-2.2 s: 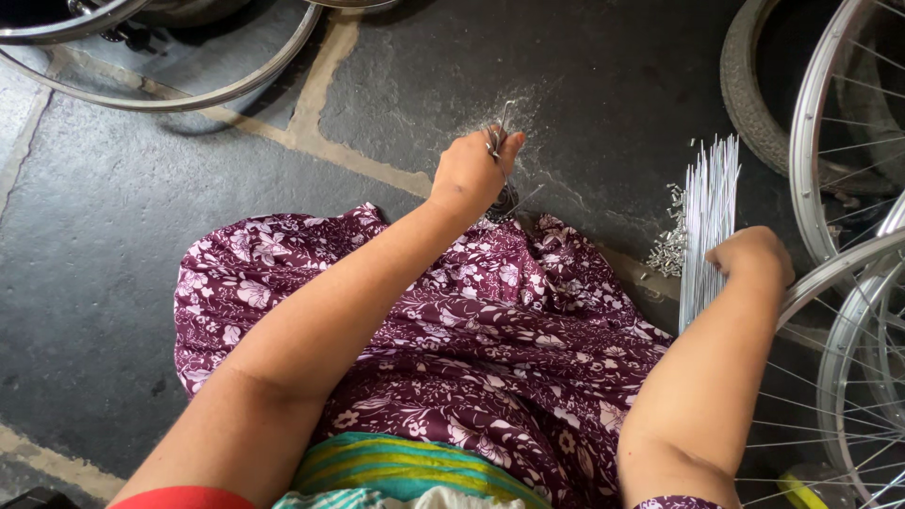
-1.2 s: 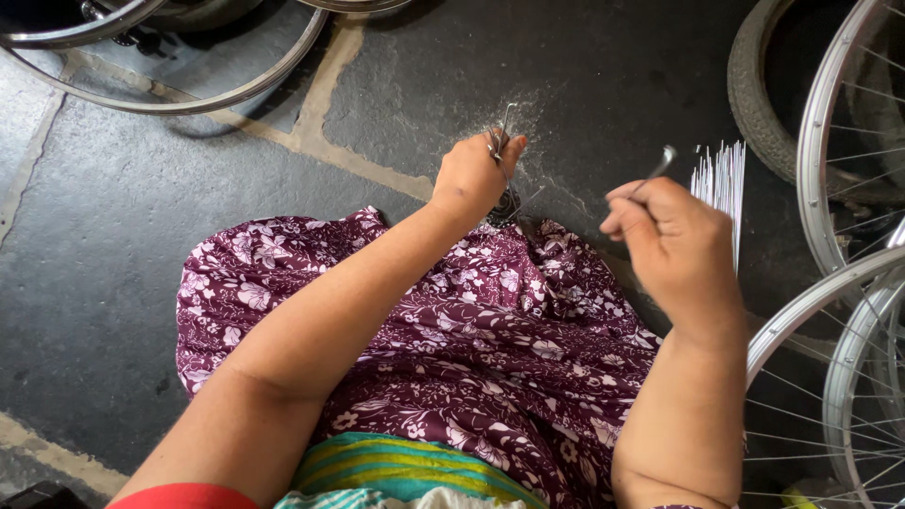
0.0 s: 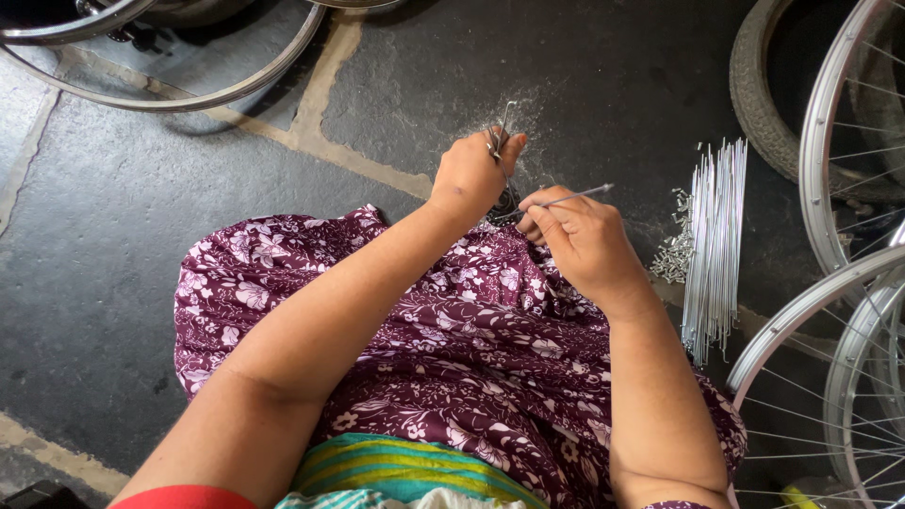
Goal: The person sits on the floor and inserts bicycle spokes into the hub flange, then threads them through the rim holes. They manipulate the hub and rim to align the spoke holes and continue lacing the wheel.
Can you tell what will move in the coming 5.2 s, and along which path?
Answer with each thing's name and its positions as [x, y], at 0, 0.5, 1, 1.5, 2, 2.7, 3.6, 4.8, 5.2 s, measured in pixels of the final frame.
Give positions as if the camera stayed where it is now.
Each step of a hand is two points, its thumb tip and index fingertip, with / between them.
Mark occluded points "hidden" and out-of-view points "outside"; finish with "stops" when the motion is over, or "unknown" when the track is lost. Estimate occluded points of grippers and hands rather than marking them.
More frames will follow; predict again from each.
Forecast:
black wheel hub with spokes: [501, 195] [499, 197] [494, 195] [504, 195] [502, 203] [511, 200] [532, 238] [527, 285] [519, 294]
single steel spoke: [554, 201] [523, 204] hidden hidden hidden hidden hidden hidden hidden
left hand: [521, 137]/[503, 160] [520, 137]/[504, 160] [512, 144]/[495, 162] [480, 209]/[498, 145] [514, 229]/[512, 176] [532, 233]/[533, 180] [559, 291]/[569, 226] [564, 343]/[544, 205] [557, 342]/[523, 173]
right hand: [535, 211]/[523, 209] [515, 211]/[527, 197] [481, 241]/[524, 154] [486, 198]/[491, 190] [492, 195]/[496, 189] [518, 207]/[527, 203] outside/[614, 287] outside outside

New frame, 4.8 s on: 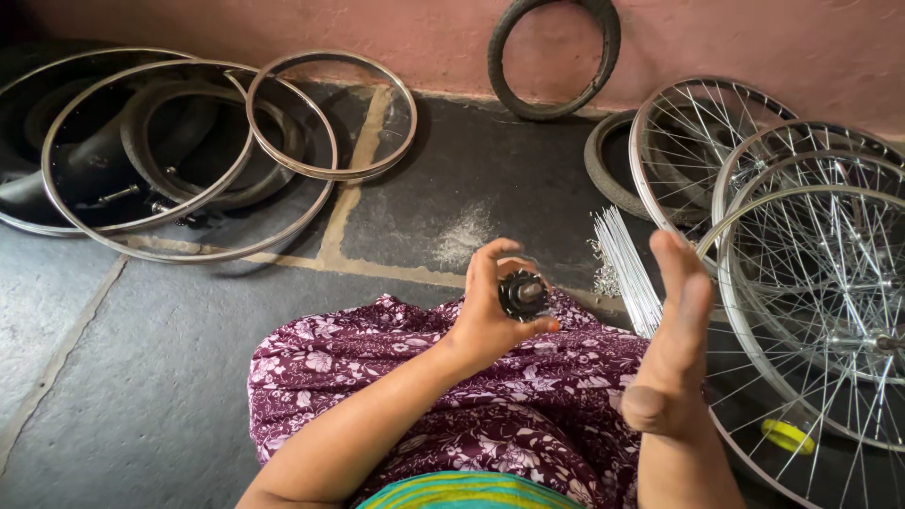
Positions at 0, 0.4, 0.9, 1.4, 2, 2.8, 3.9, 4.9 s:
black wheel hub with spokes: [523, 294] [521, 296] [520, 297] [538, 321] [514, 289] [532, 299] [501, 286] [512, 311]
left hand: [561, 326]/[517, 241] [556, 328]/[502, 217] [558, 333]/[491, 217] [576, 375]/[517, 239] [549, 339]/[522, 238] [559, 339]/[542, 260] [523, 319]/[526, 258] [527, 349]/[545, 287]
right hand: [638, 394]/[674, 280] [610, 398]/[677, 309] [589, 366]/[670, 278] [498, 330]/[527, 272] [497, 300]/[520, 275] [519, 290]/[553, 276] [531, 319]/[525, 306] [587, 286]/[589, 282]

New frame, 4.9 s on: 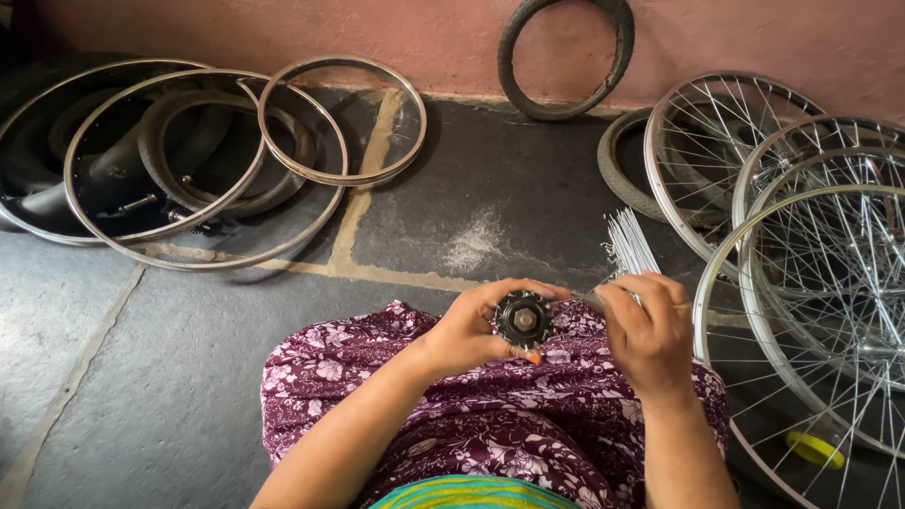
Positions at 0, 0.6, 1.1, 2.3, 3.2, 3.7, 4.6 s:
black wheel hub with spokes: [523, 320] [564, 311] [562, 257] [656, 299] [656, 328] [648, 280] [651, 273]
large silver wheel rim: [205, 168] [205, 168] [205, 168] [189, 152] [182, 88] [316, 86] [481, 131]
left hand: [539, 360]/[557, 296] [557, 333]/[574, 269] [540, 337]/[513, 246] [150, 216]/[138, 231] [123, 76]/[80, 72] outside [465, 53]/[453, 30]
right hand: [602, 294]/[603, 289] [604, 260]/[615, 237] [609, 230]/[606, 237] [715, 272]/[700, 272] [736, 318]/[712, 323] [717, 272]/[700, 276] [716, 281]/[707, 280]

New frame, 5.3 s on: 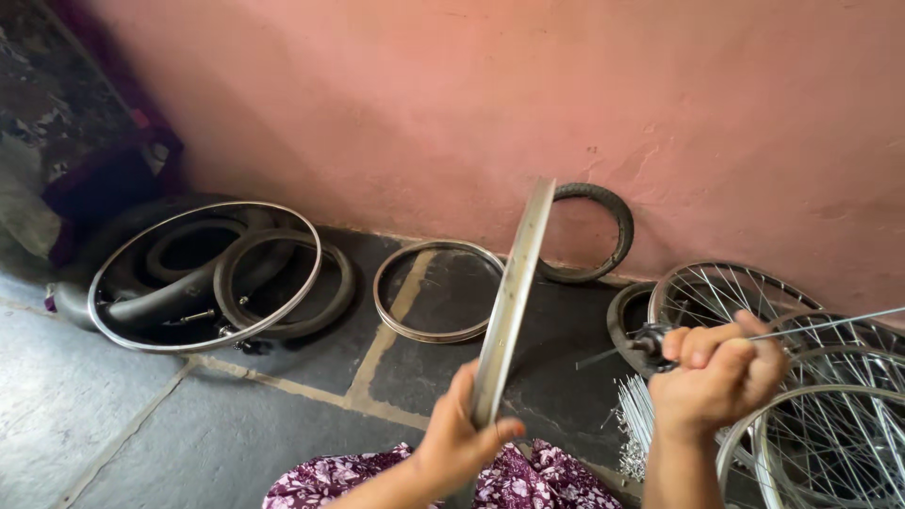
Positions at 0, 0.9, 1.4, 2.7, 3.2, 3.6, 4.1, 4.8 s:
black wheel hub with spokes: [653, 348] [597, 410] [606, 424] [604, 419] [615, 417] [631, 421] [622, 425] [610, 425]
large silver wheel rim: [502, 346] [544, 363] [549, 372] [510, 348] [503, 340] [513, 340] [524, 344] [517, 340]
left hand: [517, 427]/[496, 369] [577, 409]/[562, 347] outside/[519, 476] [508, 420]/[493, 343] [529, 342]/[505, 271] [517, 405]/[493, 326] [530, 444]/[501, 366] [523, 445]/[491, 369]
right hand: [733, 342]/[734, 329] [616, 384]/[610, 365] [622, 401]/[617, 381] [621, 398]/[617, 377] [613, 395]/[609, 373] [597, 388]/[592, 366] [585, 398]/[581, 375] [568, 403]/[563, 382]

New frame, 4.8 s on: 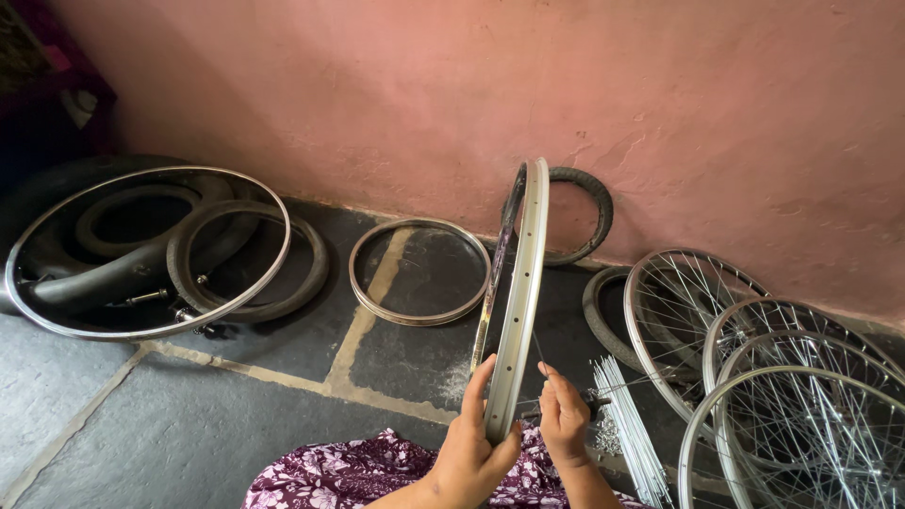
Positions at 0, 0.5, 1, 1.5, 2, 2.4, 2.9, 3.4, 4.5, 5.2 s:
black wheel hub with spokes: [588, 404] [591, 408] [582, 409] [587, 409] [570, 404] [546, 390] [521, 404] [485, 424] [496, 410] [511, 437]
large silver wheel rim: [511, 328] [506, 326] [500, 325] [504, 324] [507, 327] [511, 325] [496, 307] [485, 315] [481, 306] [510, 322]
left hand: [515, 431]/[484, 357] [510, 426]/[480, 353] [507, 421]/[474, 350] [511, 420]/[477, 349] [510, 427]/[481, 357] [513, 442]/[478, 359] [514, 336]/[508, 327] [488, 359]/[487, 350] [478, 360]/[479, 355] [533, 361]/[521, 357]
right hand: [549, 385]/[545, 365] [555, 384]/[554, 362] [546, 385]/[544, 363] [549, 383]/[545, 361] [539, 380]/[535, 359] [517, 377]/[515, 361] [491, 377]/[490, 358] [502, 409]/[496, 390] [573, 447]/[581, 444] [577, 350]/[573, 346]

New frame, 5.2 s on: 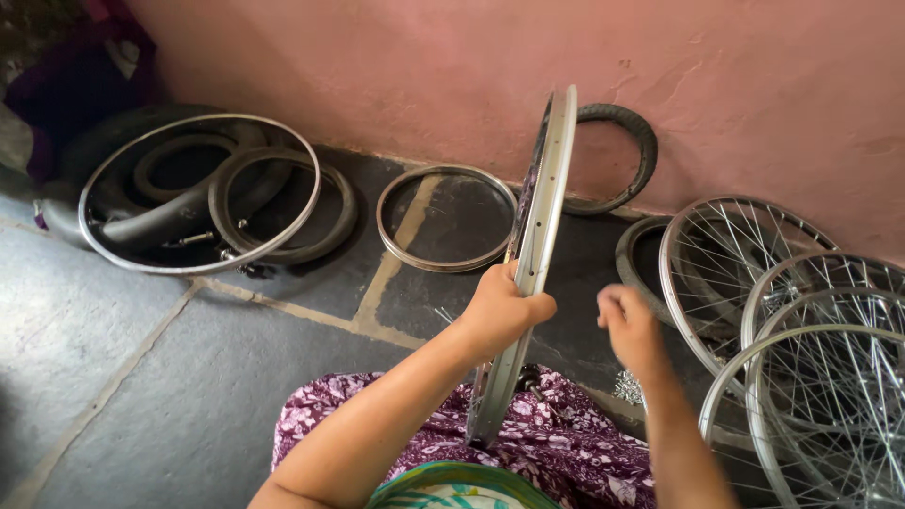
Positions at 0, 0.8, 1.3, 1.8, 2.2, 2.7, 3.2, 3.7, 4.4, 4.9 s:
black wheel hub with spokes: [520, 376] [521, 384] [524, 386] [522, 389] [523, 385] [524, 385] [516, 383] [523, 341] [519, 329] [483, 319]
large silver wheel rim: [526, 266] [519, 269] [523, 265] [524, 263] [522, 263] [523, 261] [518, 250] [510, 247] [522, 248] [505, 225]
small metal spoke nipple: [602, 320] [516, 225] [513, 216] [526, 228] [517, 230] [507, 232] [513, 229] [493, 228] [521, 239] hidden
left hand: [548, 305]/[536, 300] [543, 307]/[531, 306] [551, 314]/[537, 315] [548, 315]/[532, 318] [547, 315]/[531, 316] [547, 317]/[531, 317] [531, 316]/[517, 317] [522, 301]/[536, 304] [535, 306]/[526, 310] [530, 247]/[509, 228]
right hand: [602, 299]/[598, 296] [521, 230]/[518, 218] [521, 221]/[525, 208] [531, 232]/[523, 224] [528, 238]/[506, 210] [515, 235]/[542, 221] [540, 263]/[574, 269] [541, 383]/[541, 372] [499, 365]/[497, 357] [476, 334]/[476, 334]

